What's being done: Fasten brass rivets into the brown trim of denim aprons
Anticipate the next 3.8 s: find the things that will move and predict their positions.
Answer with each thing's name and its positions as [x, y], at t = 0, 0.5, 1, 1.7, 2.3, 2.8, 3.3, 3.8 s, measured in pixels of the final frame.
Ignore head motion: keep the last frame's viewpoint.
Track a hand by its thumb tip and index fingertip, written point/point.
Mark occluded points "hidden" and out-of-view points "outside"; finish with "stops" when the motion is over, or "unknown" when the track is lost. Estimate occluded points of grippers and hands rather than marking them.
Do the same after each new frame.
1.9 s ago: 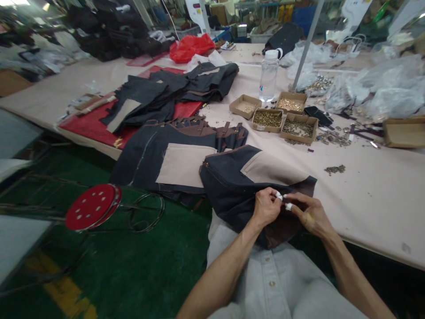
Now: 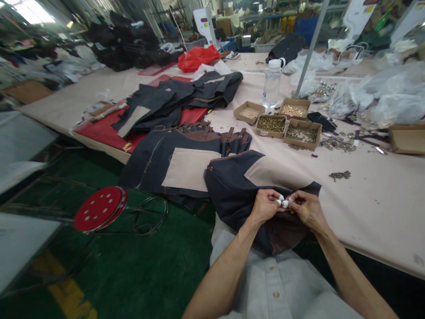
left hand: [283, 204]/[283, 200] [287, 202]/[284, 200] [277, 201]/[277, 195] [274, 197]/[270, 194] [272, 196]/[269, 194] [273, 196]/[269, 194] [270, 196]/[268, 195] [271, 210]/[277, 207]
right hand: [287, 202]/[290, 203] [287, 205]/[288, 201] [283, 203]/[284, 201] [284, 206]/[282, 200] [283, 206]/[280, 199] [283, 206]/[280, 200] [285, 207]/[283, 201] [286, 207]/[285, 201]

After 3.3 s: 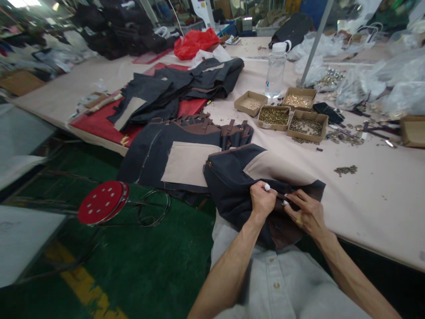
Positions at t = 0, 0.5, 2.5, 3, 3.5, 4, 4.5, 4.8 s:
dark denim apron with beige pocket and brown trim: [258, 188] [258, 189] [253, 184] [247, 181] [257, 186] stops
small brass rivet: hidden hidden hidden hidden [355, 170] [351, 171] [279, 196] [277, 196]
left hand: [272, 191]/[270, 191] [273, 206]/[280, 203] [273, 192]/[274, 189] [271, 188]/[273, 186] [278, 194]/[275, 191] [280, 196]/[275, 191] [272, 198]/[274, 193] [270, 195]/[271, 191]
right hand: [288, 203]/[285, 197] [289, 203]/[288, 197] [344, 191]/[343, 186] [355, 163]/[360, 160] [355, 176]/[358, 174] [355, 178]/[356, 176] [285, 199]/[284, 199] [283, 198]/[281, 199]

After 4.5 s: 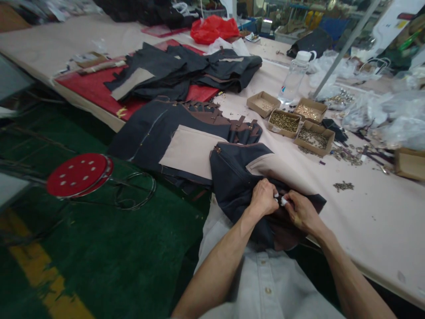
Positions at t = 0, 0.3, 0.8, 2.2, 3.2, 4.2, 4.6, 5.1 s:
dark denim apron with beige pocket and brown trim: [259, 189] [258, 188] [258, 186] [248, 183] [269, 190] [290, 202] [269, 205] [276, 219]
left hand: [274, 201]/[276, 196] [273, 198]/[275, 194] [271, 196]/[273, 193] [264, 189]/[268, 186] [281, 184]/[281, 181] [216, 149]/[208, 140] [161, 170]/[156, 160] [217, 246]/[209, 238]
right hand: [288, 203]/[286, 203] [286, 203]/[283, 203] [285, 200]/[282, 201] [279, 195]/[277, 193] [318, 189]/[315, 176] unknown

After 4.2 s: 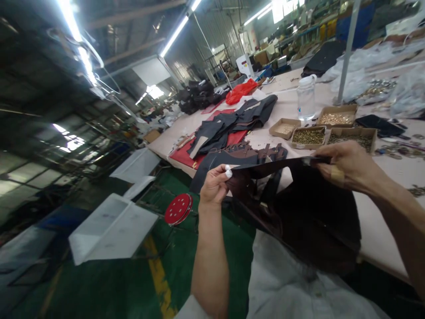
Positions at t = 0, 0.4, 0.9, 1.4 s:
dark denim apron with beige pocket and brown trim: [292, 204] [269, 205] [295, 222] [292, 236]
left hand: [231, 175]/[229, 170] [209, 189]/[208, 185] [248, 240]/[245, 236] [262, 243]/[260, 239]

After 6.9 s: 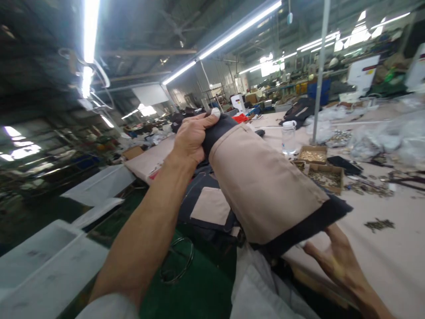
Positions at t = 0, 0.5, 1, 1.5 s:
dark denim apron with beige pocket and brown trim: [269, 191] [302, 239] [288, 219] [295, 221]
left hand: [219, 116]/[220, 117] [237, 195]/[238, 185] [242, 227]/[244, 221] [336, 271]/[353, 263]
right hand: [307, 240]/[309, 214] [342, 191]/[332, 193] [311, 178]/[300, 171] [302, 184]/[292, 181]

